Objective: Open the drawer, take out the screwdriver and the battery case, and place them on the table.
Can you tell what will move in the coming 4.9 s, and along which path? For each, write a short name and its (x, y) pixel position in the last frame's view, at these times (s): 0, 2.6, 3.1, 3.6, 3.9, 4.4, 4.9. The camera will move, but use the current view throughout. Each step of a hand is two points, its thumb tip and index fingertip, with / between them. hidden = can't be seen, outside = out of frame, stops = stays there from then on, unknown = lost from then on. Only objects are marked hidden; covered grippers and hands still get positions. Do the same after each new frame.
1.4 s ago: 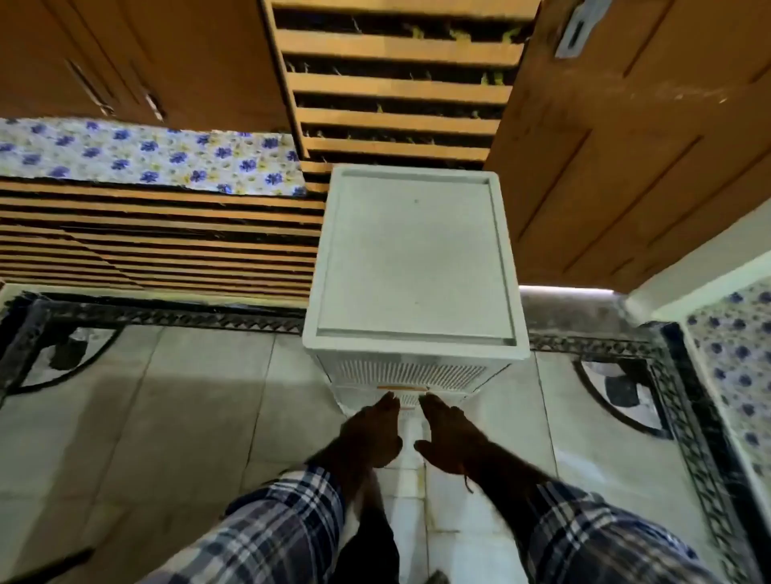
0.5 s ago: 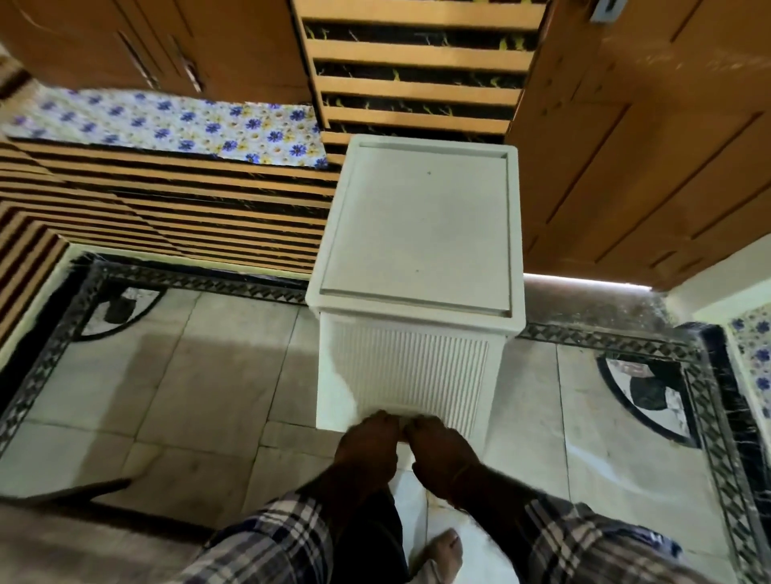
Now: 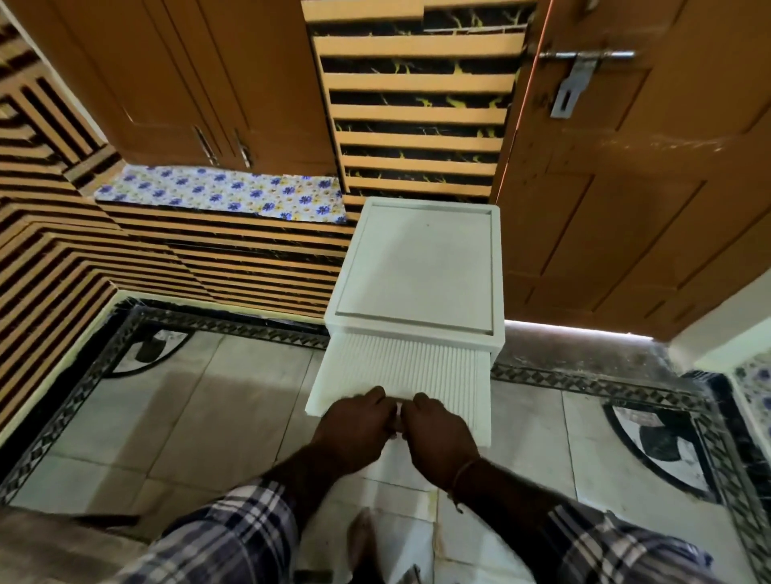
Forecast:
white ribbed cabinet flap with orange handle: (404, 383) (409, 353) (409, 353) (409, 353) (409, 353) hidden hidden
yellow screwdriver: hidden hidden hidden (375, 398) (308, 400) (151, 453) outside
small white battery case with batteries: hidden hidden hidden (421, 401) (348, 405) (203, 382) (5, 554)
translucent blue case lid: hidden hidden hidden (420, 398) (347, 402) (199, 382) outside

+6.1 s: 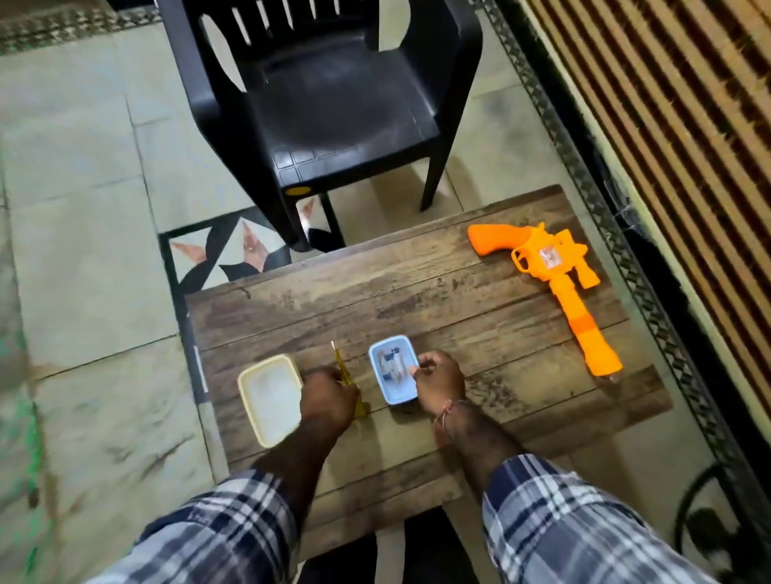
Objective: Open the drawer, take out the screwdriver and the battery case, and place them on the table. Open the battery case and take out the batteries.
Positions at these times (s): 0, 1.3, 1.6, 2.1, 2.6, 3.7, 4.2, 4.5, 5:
left hand: (353, 390)/(354, 388) (356, 381)/(351, 369) (373, 390)/(374, 371) (343, 419)/(365, 393) (258, 394)/(297, 381) (17, 219)/(92, 196) (244, 187)/(311, 207) (361, 246)/(422, 278) (417, 383)/(438, 426)
right hand: (416, 372)/(415, 367) (447, 380)/(459, 364) (490, 396)/(506, 369) (509, 450)/(533, 411) (372, 518)/(417, 503) (149, 381)/(215, 397) (280, 392)/(314, 424) (330, 455)/(372, 494) (292, 552)/outside

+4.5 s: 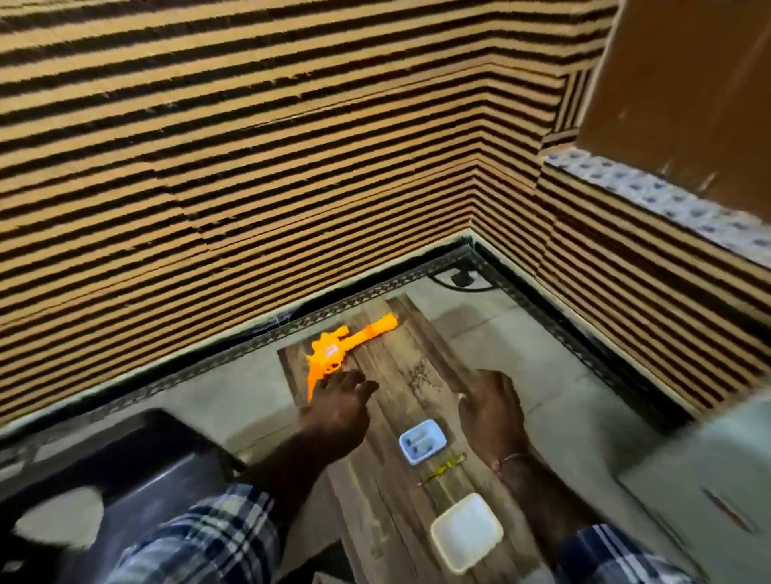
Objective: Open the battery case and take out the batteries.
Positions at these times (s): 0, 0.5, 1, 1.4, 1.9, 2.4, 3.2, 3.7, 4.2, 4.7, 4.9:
left hand: (364, 408)/(376, 379) (422, 377)/(438, 370) (404, 393)/(433, 379) (421, 353)/(446, 344) (441, 341)/(468, 338) (463, 377)/(490, 373) (454, 378)/(480, 374) (436, 357)/(461, 350) (420, 355)/(435, 350) (422, 351)/(426, 348) (422, 352)/(429, 347)
right hand: (462, 406)/(470, 383) (499, 405)/(523, 391) (493, 428)/(521, 415) (484, 394)/(515, 387) (485, 382)/(520, 381) (513, 424)/(549, 423) (504, 423)/(536, 420) (473, 392)/(504, 389) (456, 384)/(486, 379) (450, 383)/(479, 379) (450, 383)/(479, 379)

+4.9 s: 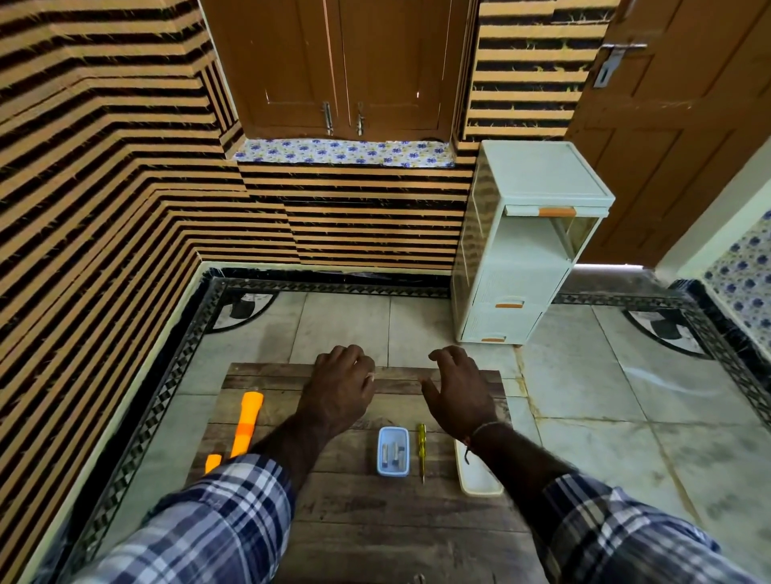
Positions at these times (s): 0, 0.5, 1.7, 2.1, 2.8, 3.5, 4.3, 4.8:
left hand: (371, 380)/(369, 371) (359, 390)/(363, 373) (314, 393)/(323, 377) (322, 405)/(330, 386) (348, 391)/(346, 381) (332, 432)/(334, 415) (302, 504)/(303, 474) (339, 474)/(342, 450)
right hand: (420, 377)/(430, 353) (411, 379)/(421, 357) (382, 384)/(397, 369) (389, 391)/(402, 378) (382, 385)/(393, 376) (386, 432)/(398, 416) (364, 509)/(382, 480) (359, 470)/(397, 442)

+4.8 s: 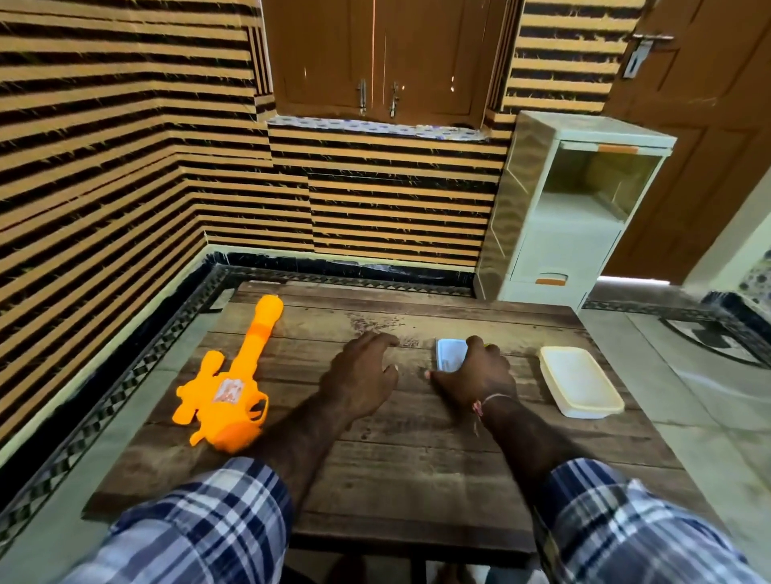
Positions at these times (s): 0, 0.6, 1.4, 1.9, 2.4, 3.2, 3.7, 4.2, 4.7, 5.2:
small white battery case with batteries: (451, 359) (408, 385) (424, 401) (429, 400) (449, 367) (449, 373) (444, 386) (436, 389) (444, 386) (453, 380)
translucent blue case lid: (451, 354) (410, 378) (424, 378) (434, 374) (450, 361) (448, 347) (446, 362) (435, 363) (440, 376) (452, 372)
left hand: (396, 366)/(398, 339) (394, 354)/(395, 359) (462, 403)/(419, 351) (476, 405)/(440, 372) (479, 371)/(439, 347) (502, 360)/(449, 323) (484, 370)/(438, 323) (469, 365)/(430, 329) (464, 427)/(459, 323) (469, 400)/(452, 369)
right hand: (420, 373)/(467, 347) (403, 409)/(420, 356) (394, 427)/(428, 381) (392, 418)/(417, 376) (420, 391)/(423, 381) (416, 382)/(438, 355) (403, 396)/(424, 367) (396, 402)/(423, 366) (458, 361)/(409, 368) (448, 359)/(413, 367)

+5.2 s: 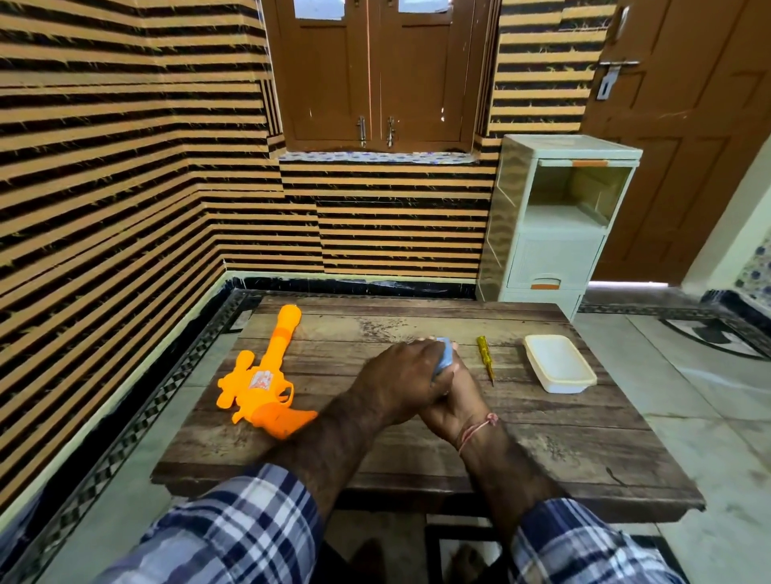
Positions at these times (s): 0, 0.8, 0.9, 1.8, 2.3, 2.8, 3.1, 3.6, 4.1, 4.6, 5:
yellow screwdriver: (485, 358) (485, 358) (485, 358) (485, 358) (485, 358) (485, 358) (485, 358) (485, 358) (485, 356) (362, 359) (346, 386)
translucent blue case lid: (443, 352) (411, 333) (405, 337) (393, 355) (393, 369) (401, 362) (398, 361) (397, 362) (399, 370) stops
left hand: (453, 365)/(441, 345) (410, 323)/(410, 331) (399, 325)/(401, 330) (386, 357)/(373, 349) (378, 372)/(384, 354) (387, 370)/(386, 353) (391, 366)/(382, 353) (391, 370)/(380, 352) (307, 346)/(302, 346) (269, 382)/(226, 398) (282, 376)/(279, 377)
right hand: (439, 341)/(411, 348) (455, 345)/(420, 351) (460, 340)/(422, 346) (451, 340)/(420, 346) (456, 347)/(430, 352) (460, 352)/(445, 363) (460, 346)/(457, 359) (451, 353)/(455, 367) (483, 360)/(492, 365) (342, 371)/(349, 367) (316, 391)/(315, 392)

